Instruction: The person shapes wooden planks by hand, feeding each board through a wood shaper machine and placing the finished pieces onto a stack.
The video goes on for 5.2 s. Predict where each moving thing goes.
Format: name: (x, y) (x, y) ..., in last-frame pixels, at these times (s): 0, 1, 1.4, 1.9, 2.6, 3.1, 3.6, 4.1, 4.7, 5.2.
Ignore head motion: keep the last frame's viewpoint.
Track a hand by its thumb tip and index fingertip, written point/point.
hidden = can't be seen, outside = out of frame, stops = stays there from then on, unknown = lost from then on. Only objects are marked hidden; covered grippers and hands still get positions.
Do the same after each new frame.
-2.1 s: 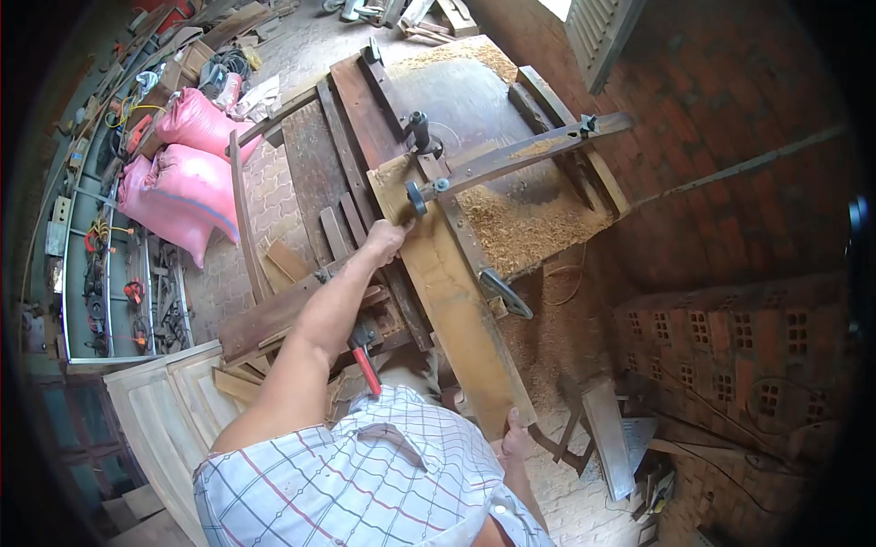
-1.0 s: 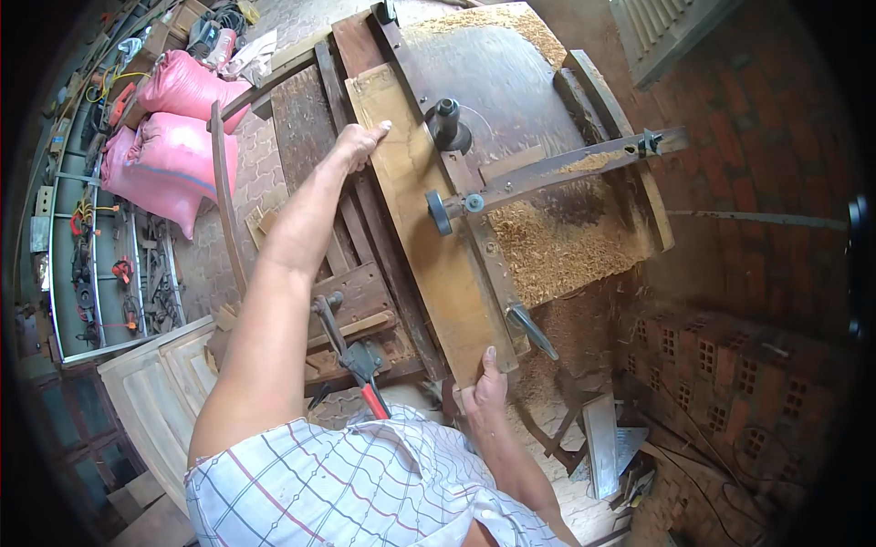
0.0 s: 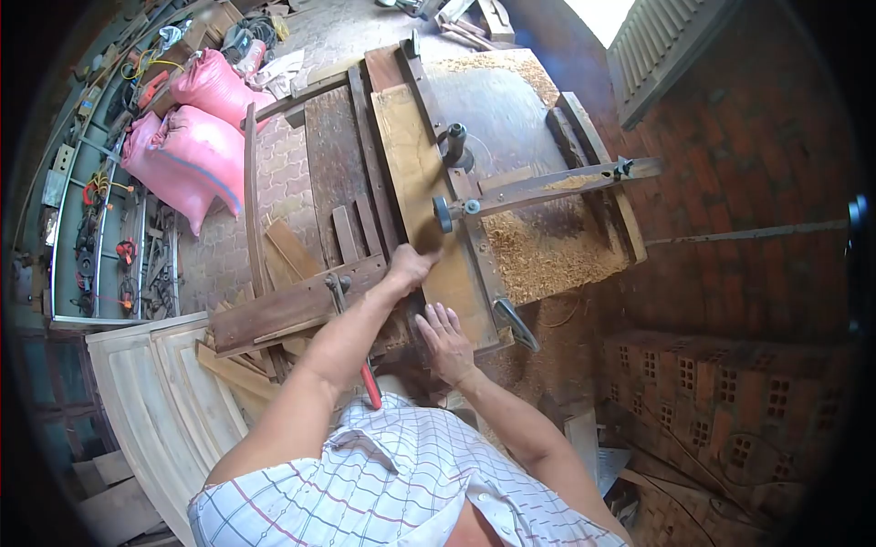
wooden plank: (434, 226) (416, 152) (418, 145) (407, 119) (400, 106) (331, 247) (227, 365) (243, 376) stops
wooden sliding carriage: (294, 309) (294, 309) (294, 309) (294, 309) (294, 309) (294, 309) (294, 309) (285, 317) (309, 304) (316, 318)
red-handled toggle clamp: (364, 366) (364, 366) (364, 366) (364, 366) (364, 366) (364, 366) (364, 366) (365, 336) (365, 336) (395, 346)
left hand: (442, 250)/(424, 272) (413, 159)/(400, 175) (419, 179)/(406, 192) (411, 145)/(406, 157) (391, 119)/(384, 129) (268, 325)/(286, 320) (214, 442)/(217, 432) (211, 377)/(229, 386) (220, 315)/(226, 322) (225, 328)/(233, 337)
right hand: (429, 342)/(420, 315) (404, 239)/(391, 216) (399, 231)/(391, 216) (387, 182)/(383, 173) (347, 178)/(347, 163) (468, 429)/(471, 411) (388, 410)/(391, 387) (358, 380)/(367, 369) (352, 379)/(357, 372) (380, 386)/(385, 388)

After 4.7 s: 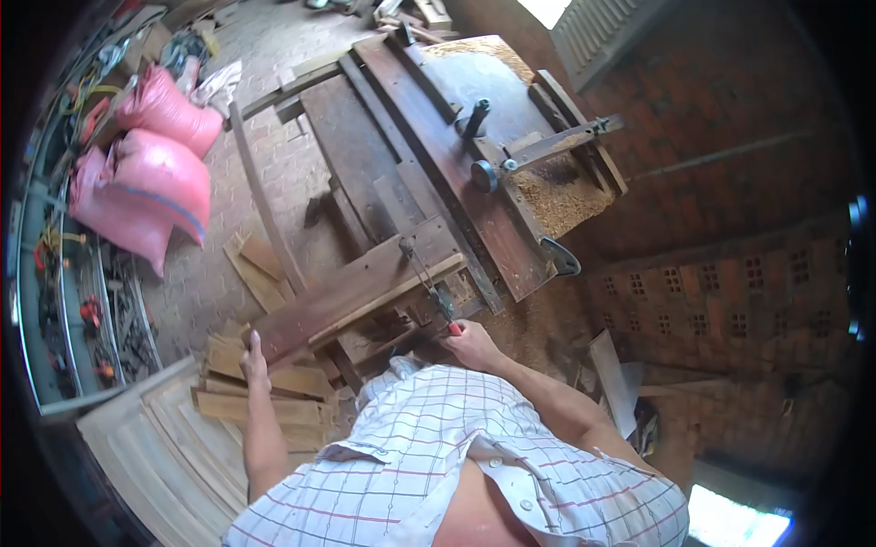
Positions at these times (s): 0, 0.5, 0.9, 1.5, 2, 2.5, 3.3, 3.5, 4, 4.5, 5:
pale wooden plank: (612, 383) (612, 383) (612, 383) (612, 383) (612, 383) (614, 396) (603, 404) (600, 410) (584, 447) (487, 427) (378, 381)
wooden sliding carriage: (356, 291) (372, 302) (372, 290) (364, 278) stops
red-handled toggle clamp: (439, 298) (474, 297) stops
left hand: (254, 333)/(256, 343) (273, 343)/(276, 354) (285, 316)/(263, 323) (564, 366)/(560, 360) (572, 403)/(570, 389) (612, 380)/(623, 371) (599, 419)/(590, 409) (600, 422)/(593, 408) (556, 473)/(541, 460) (475, 464)/(460, 457) (362, 426)/(362, 440)
right hand: (444, 341)/(444, 335) (476, 335)/(477, 338) (477, 317)/(480, 311) (525, 432)/(520, 434) (530, 487)/(523, 491) (562, 481)/(549, 483) (571, 478)/(566, 476) (567, 484)/(563, 482) (641, 460)/(635, 455) (552, 450)/(540, 440) (505, 342)/(508, 319)

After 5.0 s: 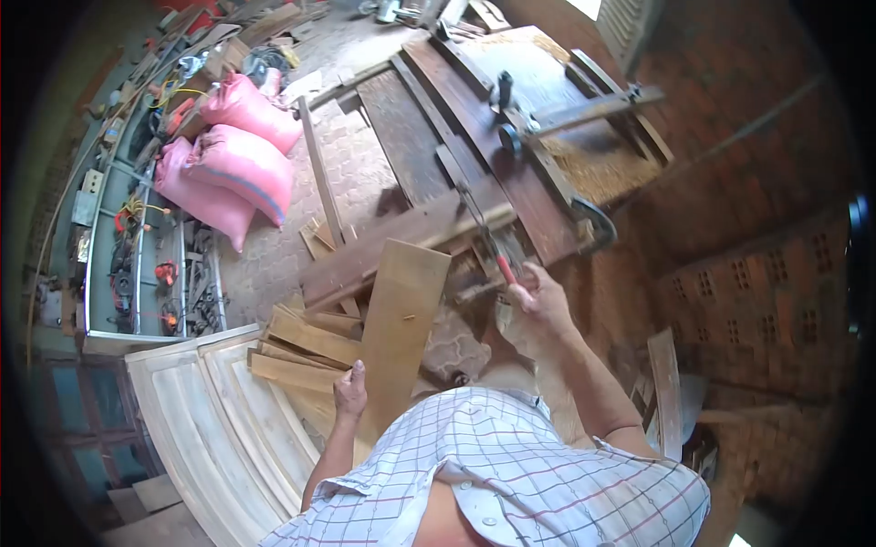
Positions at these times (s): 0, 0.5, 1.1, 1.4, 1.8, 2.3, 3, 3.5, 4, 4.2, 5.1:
pale wooden plank: (397, 335) (377, 264) (455, 223) (452, 226) (435, 227) (419, 200) (406, 151) (399, 141) (395, 131) (381, 112) (372, 118)
wooden sliding carriage: (390, 246) (441, 234) (437, 263) (440, 267) (449, 252) (433, 220) (415, 167) (409, 161) (405, 158) (392, 141) (378, 141)
red-handled toggle clamp: (493, 249) (497, 241) (496, 236) (495, 234) (413, 33) (413, 33) (413, 33) (413, 33) (413, 33) (413, 33) (391, 78)
left hand: (359, 362)/(361, 383) (347, 251)/(338, 267) (440, 189)/(428, 204) (443, 194)/(424, 210) (455, 238)/(435, 213) (432, 222)/(422, 194) (403, 168)/(399, 145) (399, 158)/(394, 134) (394, 150)/(390, 126) (391, 132)/(381, 112) (364, 109)/(355, 107)
right hand: (511, 289)/(519, 268) (504, 281)/(510, 278) (501, 289)/(513, 280) (498, 302)/(510, 292) (511, 238)/(521, 227) (466, 160)/(473, 142) (440, 116)/(445, 103) (433, 106)/(439, 95) (430, 101)/(435, 93) (416, 80)/(423, 76) (408, 113)/(414, 120)

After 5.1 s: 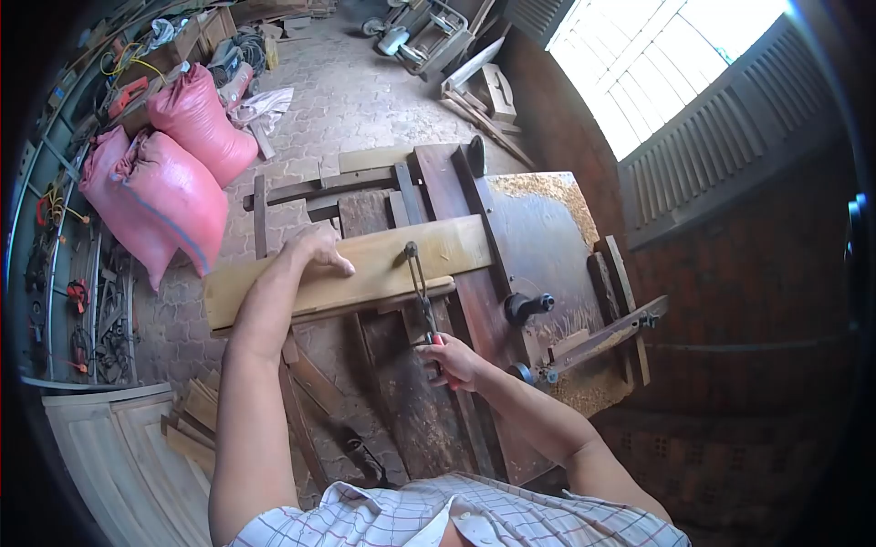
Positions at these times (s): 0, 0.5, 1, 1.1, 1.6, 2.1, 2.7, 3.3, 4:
pale wooden plank: (353, 269) (372, 319) (357, 451) (351, 456) (302, 429) (263, 486) (526, 520) (522, 498) (526, 462)
wooden sliding carriage: (356, 306) (369, 365) (369, 474) (360, 477) (357, 462) (370, 469) (348, 470) stops
red-handled toggle clamp: (431, 328) (456, 387) (464, 502) (455, 507) (426, 516) (435, 519) (439, 500) stops
left hand: (350, 273)/(334, 247) (341, 342)/(323, 319) (348, 449)/(325, 448) (346, 452)/(321, 448) (294, 426)/(275, 418) (239, 487)/(257, 475) (511, 527)/(513, 525) (513, 505)/(503, 513) (514, 394)/(495, 413)
right hand: (423, 340)/(424, 339) (447, 425)/(448, 373) (465, 506)/(446, 471) (461, 517)/(443, 487) (426, 533)/(428, 505) (432, 540)/(444, 521) outside outside (554, 531)/(544, 523)

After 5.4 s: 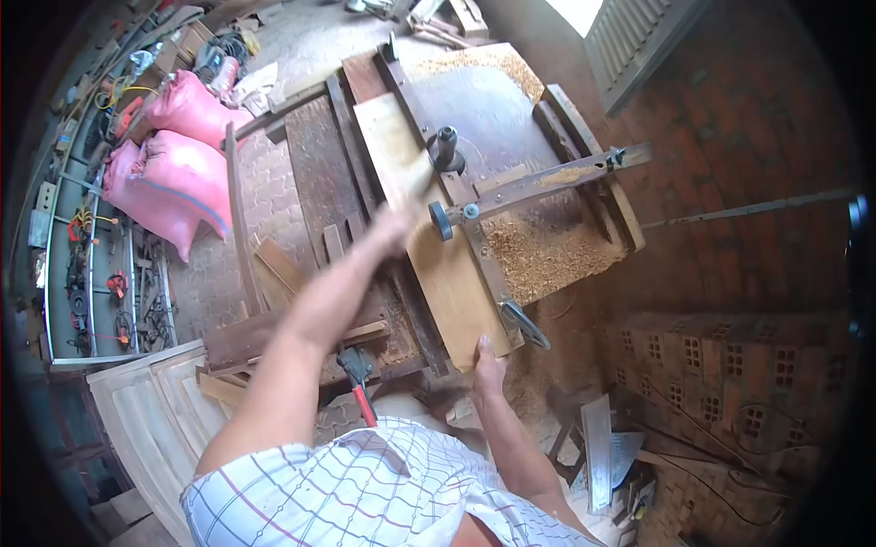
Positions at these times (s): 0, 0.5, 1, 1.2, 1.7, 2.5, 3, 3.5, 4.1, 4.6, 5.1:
pale wooden plank: (428, 230) (426, 218) (401, 159) (394, 142) (396, 129) (343, 224) (271, 392) (240, 420) (251, 401) stops
wooden sliding carriage: (267, 338) (267, 338) (267, 338) (267, 338) (267, 338) (267, 338) (267, 338) (267, 338) (282, 342) (323, 340) (333, 335)
red-handled toggle clamp: (356, 369) (356, 369) (356, 369) (356, 369) (356, 369) (356, 369) (356, 369) (356, 369) (349, 369) (416, 363) (411, 376)
left hand: (417, 206)/(410, 221) (442, 264)/(429, 277) (407, 179)/(395, 202) (401, 162)/(387, 183) (388, 127)/(376, 143) (309, 255)/(327, 257) (276, 479)/(275, 467) (228, 456)/(236, 457) (204, 350)/(216, 353) (236, 361)/(246, 368) (249, 350)/(231, 339)
right hand: (491, 342)/(503, 338) (435, 343)/(429, 320) (402, 252)/(392, 233) (394, 223)/(382, 206) (374, 181)/(367, 165) (462, 415)/(459, 396) (488, 439)/(484, 421) (373, 411)/(379, 392) (348, 405)/(350, 382) (417, 397)/(415, 384) (323, 503)/(327, 470)

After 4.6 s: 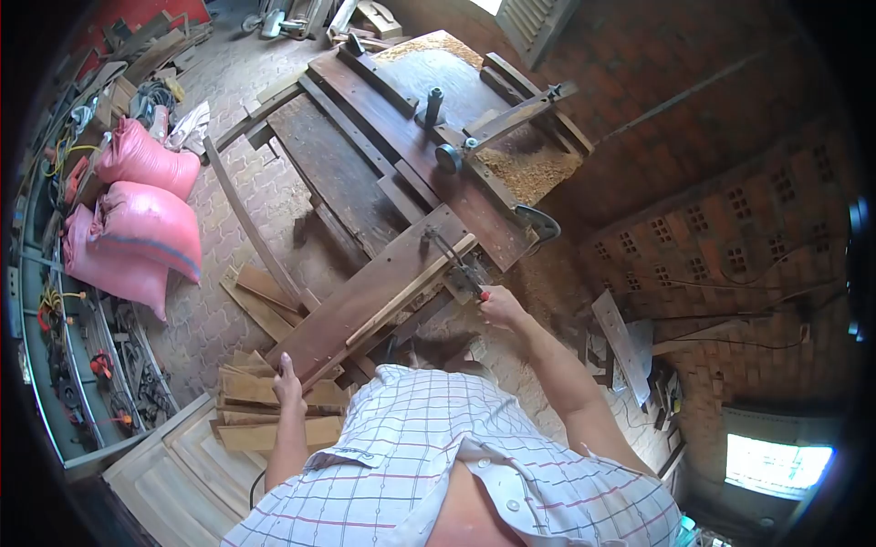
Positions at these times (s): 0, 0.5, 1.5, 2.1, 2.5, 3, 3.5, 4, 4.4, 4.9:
wooden plank with dark knot: (620, 347) (620, 347) (620, 347) (618, 360) (625, 374) (622, 409) (587, 396) (498, 403) (411, 377) (335, 332)
wooden sliding carriage: (370, 294) (376, 290) hidden hidden hidden (354, 280) (354, 280) (354, 280) (354, 280) (389, 273)
left hand: (283, 351)/(292, 362) (301, 325)/(277, 324) (597, 371)/(591, 359) (625, 330)/(623, 321) (638, 367)/(631, 360) (617, 432)/(612, 423) (591, 421)/(574, 428) (475, 438)/(455, 449) (407, 433)/(400, 453) (319, 343)/(308, 371)
right hand: (479, 304)/(471, 296) (500, 353)/(488, 317) (640, 425)/(642, 419) (594, 458)/(584, 462) (627, 430)/(620, 430) (654, 421)/(647, 416) (658, 426)/(647, 416) (597, 396)/(587, 382) (522, 332)/(515, 317) (500, 309)/(492, 304)

